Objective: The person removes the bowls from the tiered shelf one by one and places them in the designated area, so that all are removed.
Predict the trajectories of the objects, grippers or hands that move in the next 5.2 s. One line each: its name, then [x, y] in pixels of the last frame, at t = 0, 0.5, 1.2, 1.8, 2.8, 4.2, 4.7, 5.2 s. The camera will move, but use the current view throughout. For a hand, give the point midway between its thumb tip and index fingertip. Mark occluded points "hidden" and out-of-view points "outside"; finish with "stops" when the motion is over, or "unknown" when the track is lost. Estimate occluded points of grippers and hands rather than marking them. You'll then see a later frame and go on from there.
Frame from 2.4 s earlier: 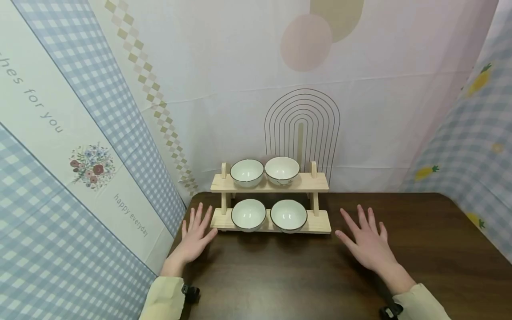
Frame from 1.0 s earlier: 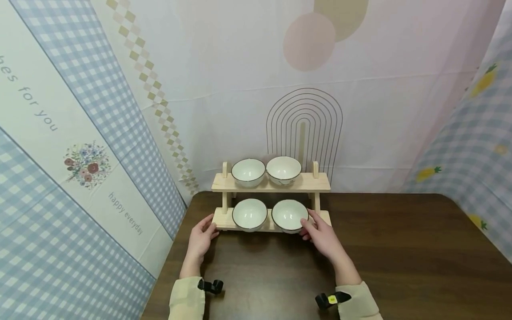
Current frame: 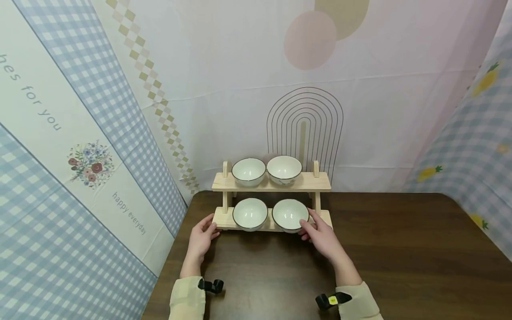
white bowl with dark rim: [290, 215] [291, 215] [291, 216] [291, 216] [291, 216] [290, 220] [287, 232] [279, 245]
right hand: [305, 213] [305, 214] [305, 214] [305, 214] [307, 216] [306, 218] [302, 225] [291, 236]

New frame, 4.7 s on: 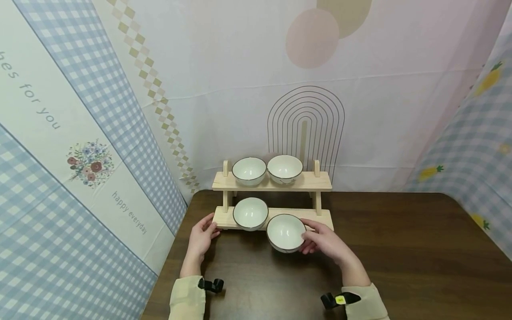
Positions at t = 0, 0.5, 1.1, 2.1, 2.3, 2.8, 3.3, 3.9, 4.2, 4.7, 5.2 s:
white bowl with dark rim: [286, 233] [278, 246] [265, 256] [259, 256] [259, 254] [257, 256] stops
right hand: [302, 227] [291, 237] [279, 245] [273, 246] [273, 245] [272, 247] stops

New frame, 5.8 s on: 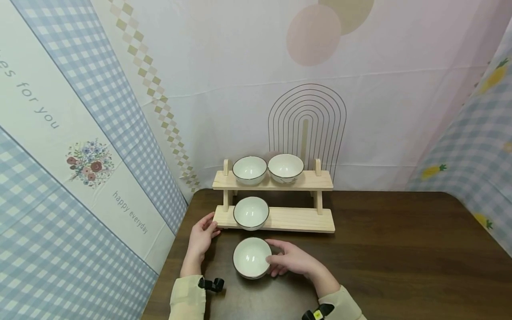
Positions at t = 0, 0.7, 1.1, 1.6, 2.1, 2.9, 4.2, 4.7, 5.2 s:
right hand: [267, 250] [266, 247] [270, 244] [275, 241] [278, 231] [279, 230] [271, 219] [268, 213] [265, 207]

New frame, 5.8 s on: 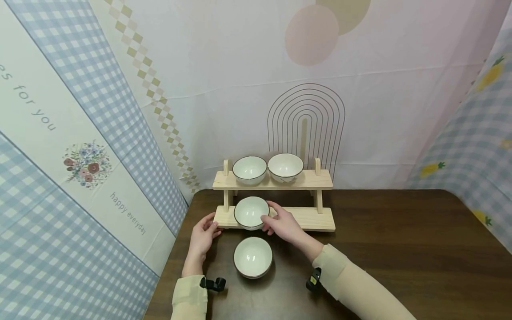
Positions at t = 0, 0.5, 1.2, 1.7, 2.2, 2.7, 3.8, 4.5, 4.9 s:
white bowl with dark rim: [252, 213] [252, 214] [253, 213] [252, 215] [254, 217] [263, 219] [286, 228] [294, 233] [299, 231]
right hand: [265, 208] [266, 208] [267, 209] [266, 212] [269, 215] [278, 218] [300, 226] [308, 230] [314, 227]

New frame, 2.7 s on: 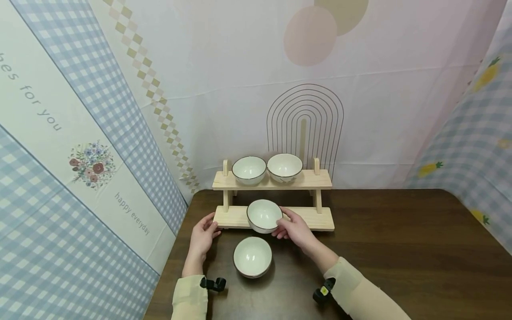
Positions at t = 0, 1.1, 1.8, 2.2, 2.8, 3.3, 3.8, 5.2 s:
white bowl with dark rim: [265, 216] [288, 224] [296, 227] [301, 226] [304, 232] [302, 241] [299, 251] [296, 262]
right hand: [280, 214] [302, 221] [310, 224] [315, 221] [318, 225] [315, 232] [312, 240] [307, 250]

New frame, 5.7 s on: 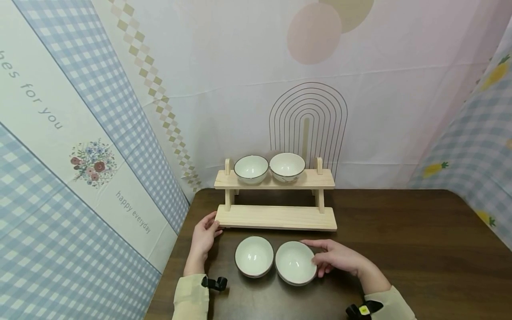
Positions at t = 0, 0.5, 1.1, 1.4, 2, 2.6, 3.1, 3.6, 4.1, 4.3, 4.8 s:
left hand: [220, 216] [220, 216] [221, 216] [221, 215] [220, 216] [217, 217] [214, 206] [218, 192] [219, 181] [220, 179] [219, 175]
right hand: [308, 251] [307, 251] [310, 247] [310, 246] [310, 249] [311, 245] [317, 228] [314, 208] [309, 192] [308, 187] [306, 177]

